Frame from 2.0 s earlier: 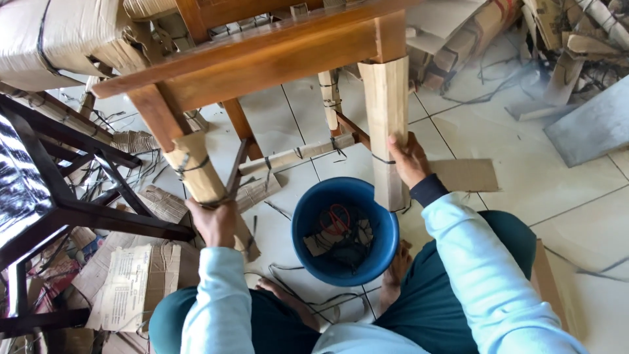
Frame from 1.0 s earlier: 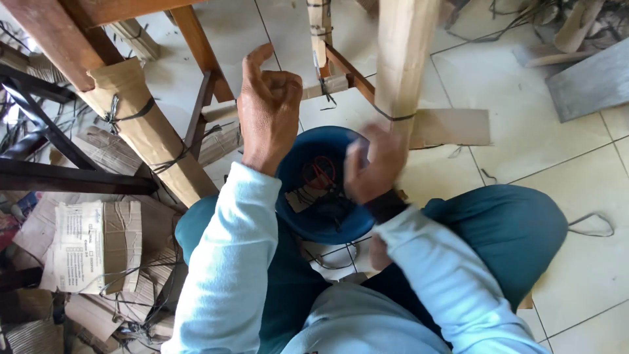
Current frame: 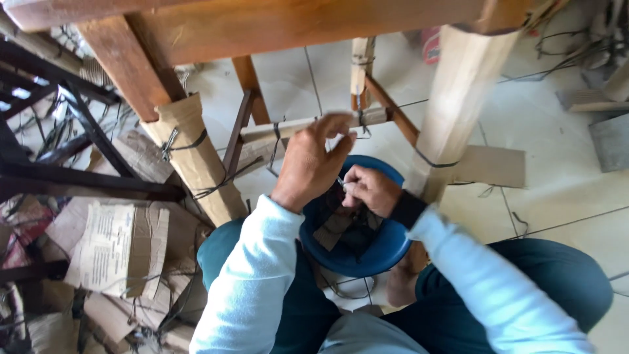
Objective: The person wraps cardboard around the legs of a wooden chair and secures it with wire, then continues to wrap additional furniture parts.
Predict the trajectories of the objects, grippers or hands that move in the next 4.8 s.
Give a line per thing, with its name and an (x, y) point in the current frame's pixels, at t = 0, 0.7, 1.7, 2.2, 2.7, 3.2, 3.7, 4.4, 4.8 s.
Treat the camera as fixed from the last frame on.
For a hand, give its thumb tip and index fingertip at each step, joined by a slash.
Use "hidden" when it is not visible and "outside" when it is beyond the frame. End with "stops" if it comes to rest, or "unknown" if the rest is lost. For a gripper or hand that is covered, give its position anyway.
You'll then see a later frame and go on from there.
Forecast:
thin dark tie string: (343, 184) (458, 97) (449, 74) (469, 79) (503, 77) (502, 71) (495, 79) (476, 80) (474, 72)
left hand: (353, 133)/(353, 117) (412, 99)/(414, 124) (402, 55)/(416, 67) (450, 82)/(446, 86) (490, 82)/(509, 72) (502, 78)/(509, 74) (495, 79)/(499, 76) (454, 81)/(470, 82) (446, 74)/(457, 68)
right hand: (345, 187)/(343, 185) (583, 75)/(566, 73) (485, 67)/(478, 74) (510, 71)/(501, 86) (515, 90)/(504, 112) (549, 80)/(549, 47) (498, 94)/(498, 106) (488, 96)/(482, 101) (489, 93)/(483, 76)

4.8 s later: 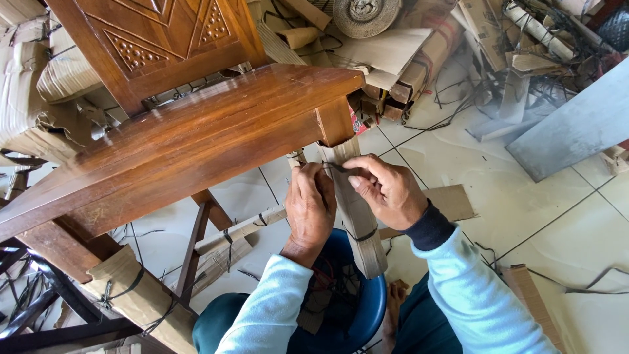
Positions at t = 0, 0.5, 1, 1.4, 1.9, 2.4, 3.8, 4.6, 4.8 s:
thin dark tie string: (337, 167) (339, 167) (338, 170) (344, 170) (346, 170) (347, 168) (351, 159) (363, 153) (364, 154)
left hand: (318, 173)/(322, 169) (328, 180)/(330, 171) (335, 180)/(336, 171) (339, 178)/(339, 173) (339, 178)/(344, 172) (336, 183)/(343, 181) (332, 166)/(346, 171) (324, 153)/(338, 162) (336, 148)/(344, 156)
right hand: (355, 178)/(346, 167) (345, 165)/(332, 146) (348, 169)/(344, 170) (362, 162)/(359, 166) (368, 163)/(361, 154) (354, 167)/(351, 167) (385, 133)/(381, 141) (393, 132)/(383, 148) (391, 139)/(382, 153)

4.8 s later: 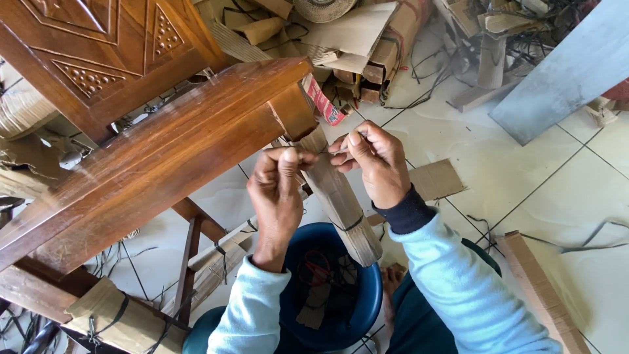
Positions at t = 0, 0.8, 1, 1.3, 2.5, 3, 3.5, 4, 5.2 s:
thin dark tie string: (323, 152) (327, 152) (324, 149) (321, 152) (317, 155) (320, 152) (321, 156) (313, 163) (319, 152)
left hand: (290, 151)/(302, 158) (319, 160)/(327, 151) (314, 156)/(324, 154) (306, 155)/(317, 155) (302, 158)/(303, 153) (314, 158)/(316, 154) (310, 169)/(311, 157) (285, 164)/(293, 171) (305, 152)/(307, 160)
right hand: (349, 132)/(344, 148) (334, 143)/(314, 129) (332, 147)/(329, 145) (328, 154)/(327, 150) (329, 153)/(325, 152) (330, 171)/(315, 145) (335, 143)/(327, 142) (337, 140)/(331, 160) (351, 120)/(351, 143)

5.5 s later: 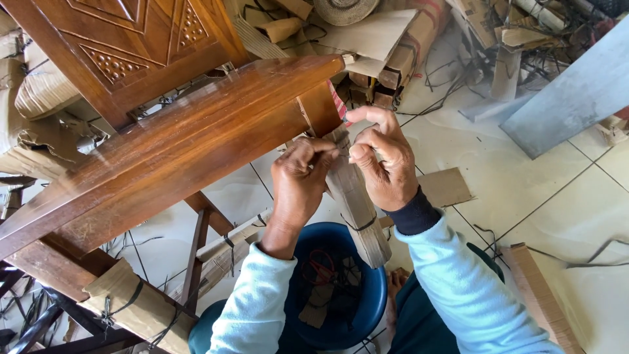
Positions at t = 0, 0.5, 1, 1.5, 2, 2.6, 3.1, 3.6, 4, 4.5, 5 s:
thin dark tie string: (343, 152) (345, 154) (341, 149) (338, 152) (325, 151) (328, 155) (325, 152) stops
left hand: (335, 150)/(336, 148) (342, 156)/(347, 155) (332, 151)/(336, 153) (324, 150)/(326, 143) (315, 153)/(306, 132) (327, 169)/(310, 145) (325, 168)/(305, 146) (322, 168)/(301, 148) (318, 164)/(301, 146) (320, 161)/(319, 158) (324, 163)/(333, 168)
right hand: (352, 145)/(356, 161) (354, 141)/(352, 156) (348, 155)/(347, 151) (351, 162)/(346, 142) (340, 155)/(334, 150) (337, 152)/(334, 150) (338, 152)/(331, 149) (335, 159)/(330, 159) (330, 160)/(328, 161) (337, 156)/(337, 163) (335, 157)/(336, 162)

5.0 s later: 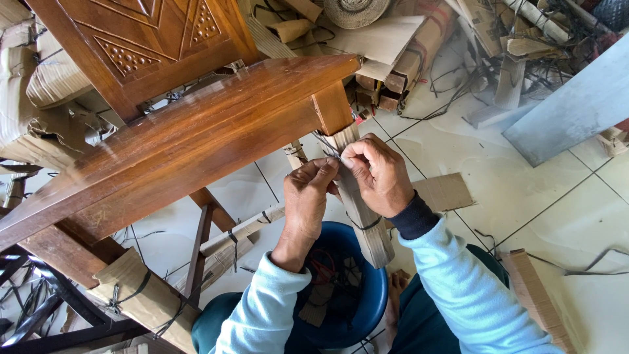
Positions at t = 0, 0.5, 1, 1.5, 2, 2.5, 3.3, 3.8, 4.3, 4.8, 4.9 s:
brown wooden chair: (196, 137) (196, 137) (196, 137) (186, 149) (193, 143) (200, 143) (202, 139) (206, 137) (204, 135) (212, 134) (214, 132)
blue plastic bucket: (335, 281) (335, 281) (335, 281) (335, 281) (335, 281) (335, 281) (335, 281) (335, 281) (359, 271) (415, 214) (409, 220)
left hand: (333, 161)/(342, 166) (322, 161)/(329, 160) (313, 158)/(319, 158) (272, 189)/(269, 178) (89, 297)/(73, 289) (121, 293)/(149, 287) (117, 298)/(152, 295) (125, 295)/(157, 301) (132, 297)/(161, 306) (129, 300)/(157, 300) (129, 298)/(157, 299)
right hand: (346, 155)/(347, 159) (368, 139)/(365, 146) (381, 140)/(376, 135) (337, 212)/(357, 167) (345, 210)/(368, 176) (344, 205)/(368, 175) (345, 206)/(372, 175) (361, 285)/(348, 254) (394, 248)/(398, 237) (453, 196)/(467, 196) (429, 172)/(422, 170)

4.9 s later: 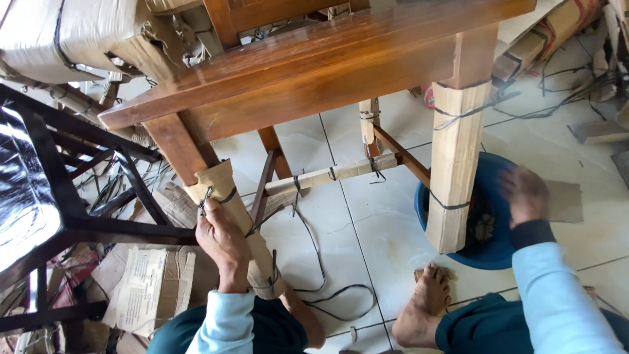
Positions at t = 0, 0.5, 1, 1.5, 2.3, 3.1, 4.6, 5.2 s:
brown wooden chair: (307, 71) (310, 73) (278, 91) (267, 95) (308, 107) (323, 101) (316, 111) (330, 126)
blue plastic bucket: (479, 210) (479, 210) (479, 210) (479, 210) (479, 210) (479, 210) (352, 258) (322, 314)
left hand: (208, 204)/(227, 213) (206, 181)/(223, 197) (186, 212)/(202, 230) (175, 226)/(203, 234) (253, 246)/(224, 212) (295, 265)/(256, 242) (319, 259)/(280, 230) (516, 280)/(442, 170)
right hand: (521, 169)/(509, 167) (444, 166)/(453, 156) (428, 174)/(436, 166) (433, 180)/(436, 167) (491, 162)/(487, 162) (476, 183)/(455, 182) (397, 260)/(402, 246) (445, 313)/(435, 217)

